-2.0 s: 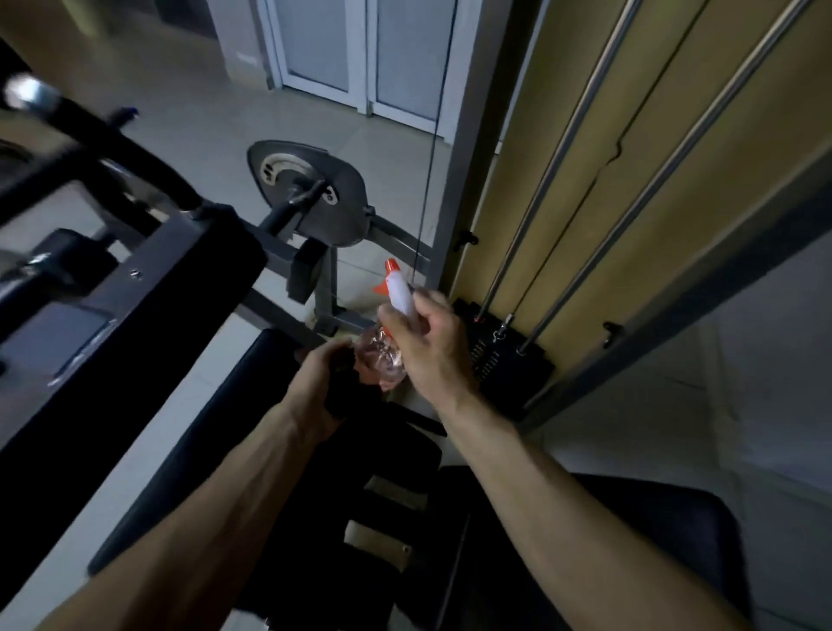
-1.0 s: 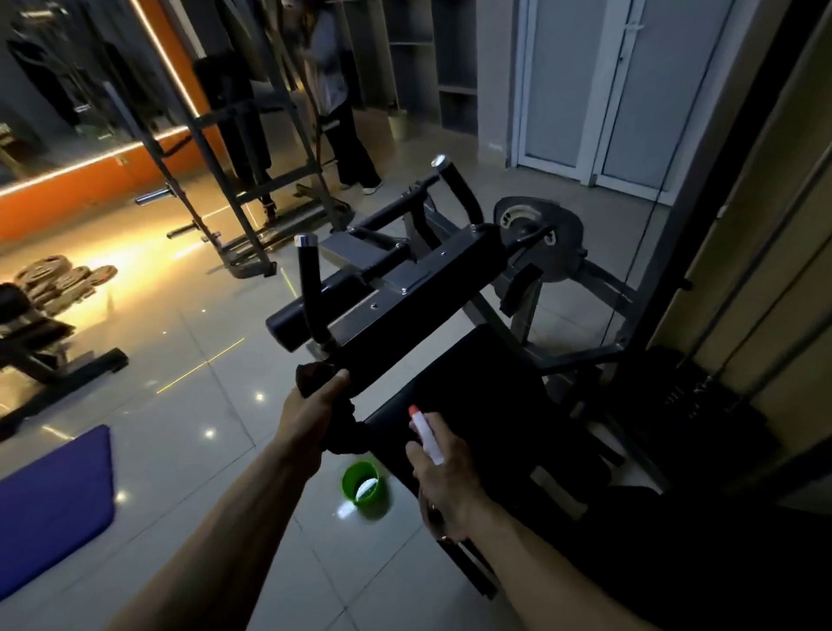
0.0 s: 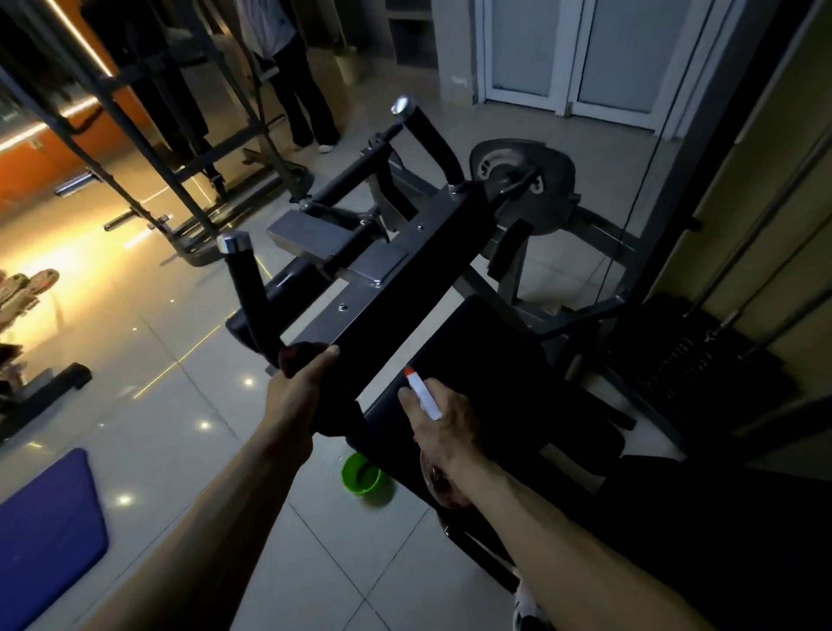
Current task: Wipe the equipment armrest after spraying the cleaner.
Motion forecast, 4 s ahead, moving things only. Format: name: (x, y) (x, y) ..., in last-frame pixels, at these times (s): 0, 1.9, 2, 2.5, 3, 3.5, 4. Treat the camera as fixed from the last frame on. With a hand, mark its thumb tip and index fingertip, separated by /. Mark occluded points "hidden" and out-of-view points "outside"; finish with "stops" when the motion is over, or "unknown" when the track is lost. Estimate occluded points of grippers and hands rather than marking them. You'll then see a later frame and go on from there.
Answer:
clear spray bottle with white and orange trigger: (435, 445) (356, 227) stops
dark brown cleaning cloth: (322, 388) (332, 294) (328, 293) (457, 291) (518, 217) (492, 228) (491, 226)
left hand: (337, 350)/(329, 358) (352, 279)/(352, 287) (356, 284)/(344, 289) (460, 300)/(440, 263) (456, 280)/(440, 201) (446, 274)/(440, 206) (446, 274)/(441, 206)
right hand: (403, 389)/(417, 410) (312, 184)/(322, 168) (309, 194)/(322, 166) (458, 242)/(428, 271) (508, 220)/(509, 223) (485, 236)/(492, 217) (483, 235)/(489, 211)

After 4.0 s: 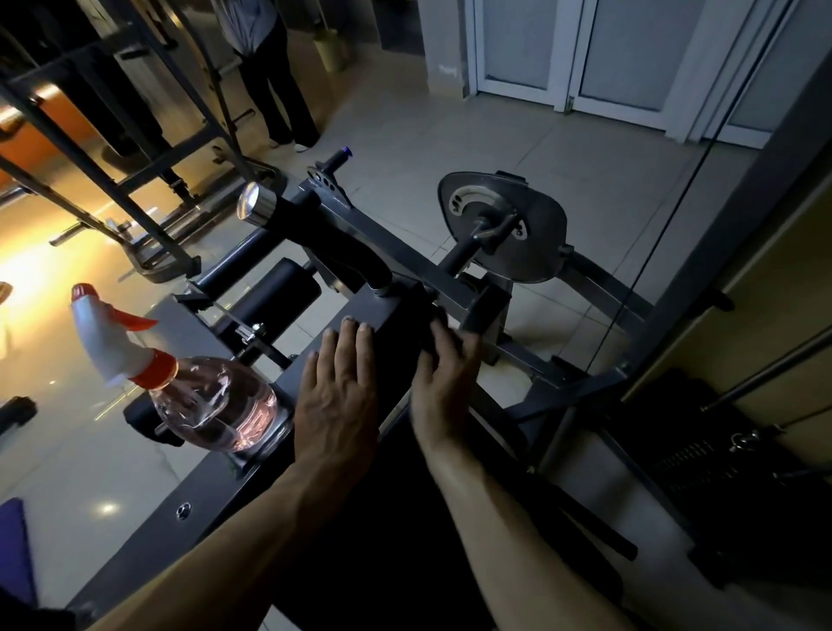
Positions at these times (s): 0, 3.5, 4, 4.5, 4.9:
dark brown cleaning cloth: (439, 338) (405, 390) (415, 403) (385, 414) (355, 454)
right hand: (427, 353)/(436, 316) (391, 393)/(389, 360) (411, 403)/(410, 380) (378, 417)/(376, 396) (343, 459)/(336, 429)

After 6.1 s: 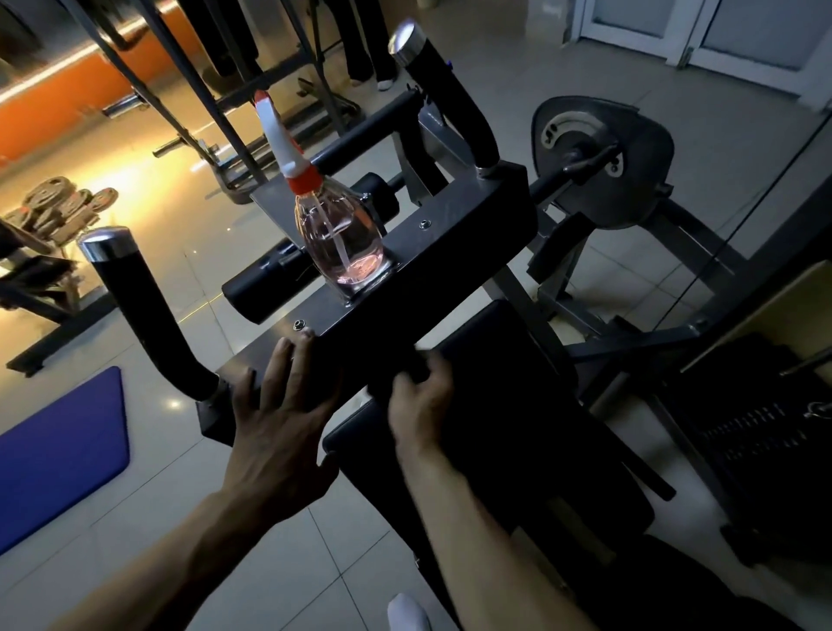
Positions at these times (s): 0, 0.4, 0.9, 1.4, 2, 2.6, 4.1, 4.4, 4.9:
dark brown cleaning cloth: (404, 373) (449, 324) (417, 326) (399, 341) (356, 398) (267, 480) (233, 445) (224, 418) (213, 399)
left hand: (331, 470)/(338, 376) (329, 465)/(331, 378) (249, 510)/(260, 444) (238, 509)/(249, 437) (233, 517)/(248, 446) (225, 519)/(237, 445) (238, 454)/(247, 447) (230, 427)/(239, 412) (217, 411)/(226, 406)
right hand: (395, 377)/(397, 355) (450, 328)/(452, 308) (411, 326)/(417, 309) (387, 343)/(393, 317) (347, 397)/(352, 377) (259, 474)/(257, 464) (265, 393)/(281, 412) (255, 393)/(262, 419) (263, 391)/(275, 418)

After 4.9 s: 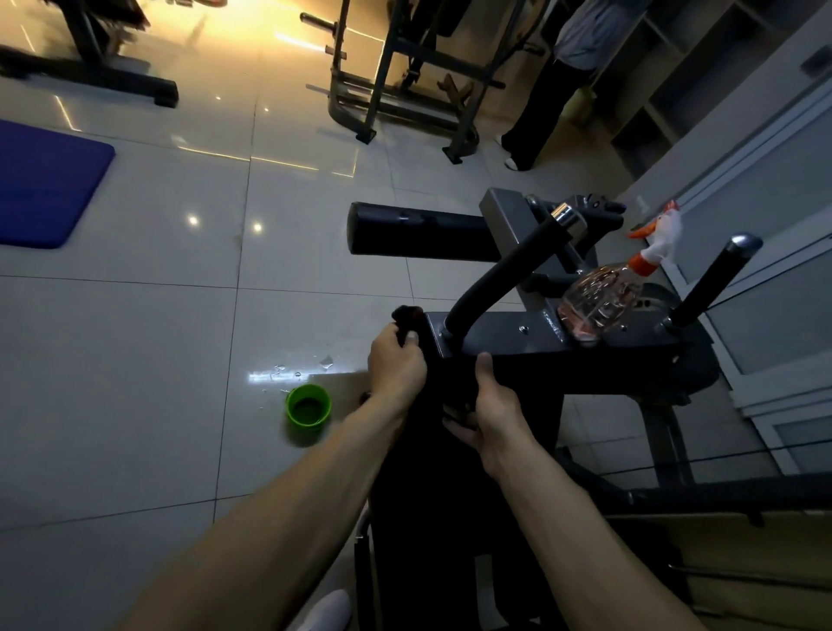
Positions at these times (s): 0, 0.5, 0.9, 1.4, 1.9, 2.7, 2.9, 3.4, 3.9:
clear spray bottle with white and orange trigger: (614, 289) (614, 289) (613, 287) (603, 295) (560, 385) (323, 267) (341, 230) (371, 256) (368, 327)
dark brown cleaning cloth: (410, 324) (418, 353) (442, 266) (469, 237) (459, 294) (426, 247) (431, 233) (433, 293) (488, 338)
left hand: (409, 335)/(414, 336) (426, 371)/(429, 374) (452, 271)/(454, 279) (478, 210)/(482, 227) (470, 280)/(470, 288) (439, 252)/(434, 245) (437, 237)/(441, 231) (456, 291)/(455, 308) (487, 333)/(500, 335)
right hand: (483, 358)/(455, 377) (480, 357)/(460, 374) (583, 331)/(613, 326) (609, 247)/(657, 255) (592, 313)/(606, 330) (374, 262)/(378, 271) (395, 236)/(385, 249) (399, 280)/(405, 298) (398, 346)/(429, 370)

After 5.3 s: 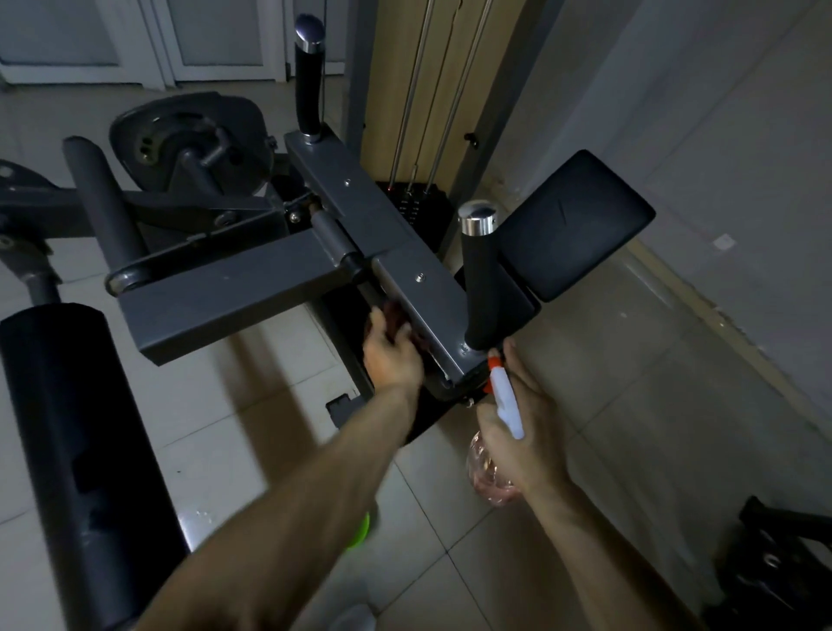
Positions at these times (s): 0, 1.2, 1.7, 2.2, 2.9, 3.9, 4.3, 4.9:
clear spray bottle with white and orange trigger: (497, 442) (510, 508) (381, 385) (239, 262) (254, 99) (318, 140) (281, 122) (246, 104)
dark brown cleaning cloth: (394, 321) (439, 392) (343, 269) (213, 185) (265, 209) (315, 225) (306, 204) (293, 173)
left hand: (404, 331)/(379, 310) (431, 381)/(448, 376) (337, 246)/(359, 256) (202, 155)/(227, 172) (272, 193)/(280, 208) (323, 215)/(334, 219) (327, 216)/(340, 231) (290, 184)/(302, 183)
right hand: (495, 398)/(493, 362) (510, 474)/(507, 472) (380, 335)/(374, 320) (238, 186)/(241, 202) (300, 15)/(296, 31) (321, 127)/(314, 135) (272, 104)/(288, 114) (254, 101)/(248, 75)

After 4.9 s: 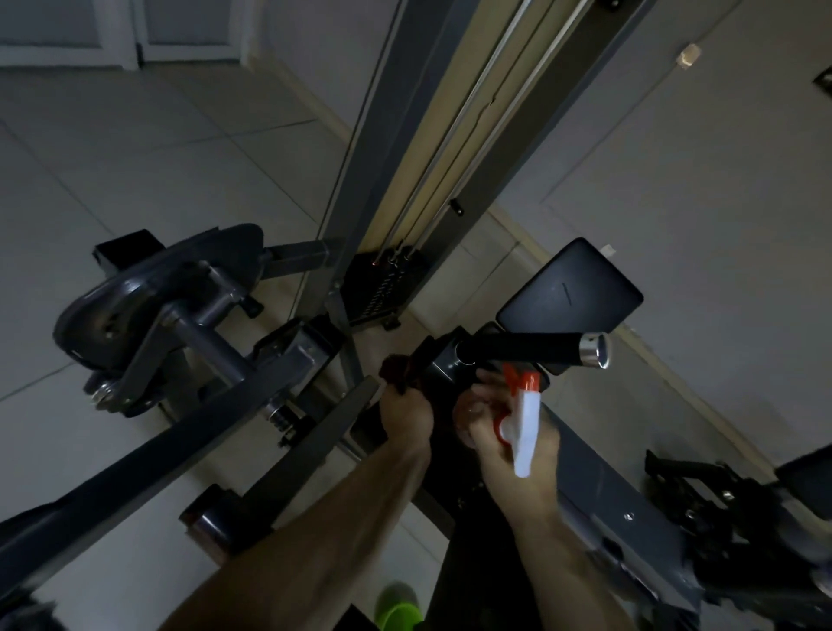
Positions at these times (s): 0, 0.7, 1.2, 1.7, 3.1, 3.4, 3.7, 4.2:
clear spray bottle with white and orange trigger: (494, 419) (502, 420) (550, 446) (670, 550) outside (826, 568) (767, 462) (655, 429)
dark brown cleaning cloth: (402, 370) (433, 331) (423, 398) (507, 440) outside (798, 517) (723, 435) (633, 449)
left hand: (410, 392)/(412, 377) (429, 341)/(437, 342) (445, 424)/(444, 405) (511, 439)/(516, 425) outside/(815, 602) (795, 509)/(814, 514) (728, 428)/(726, 420) (631, 443)/(625, 433)
right hand: (485, 400)/(484, 375) (498, 408)/(494, 386) (559, 430)/(547, 417) (681, 520)/(679, 492) outside (821, 551)/(811, 539) (757, 448)/(753, 411) (649, 430)/(634, 412)

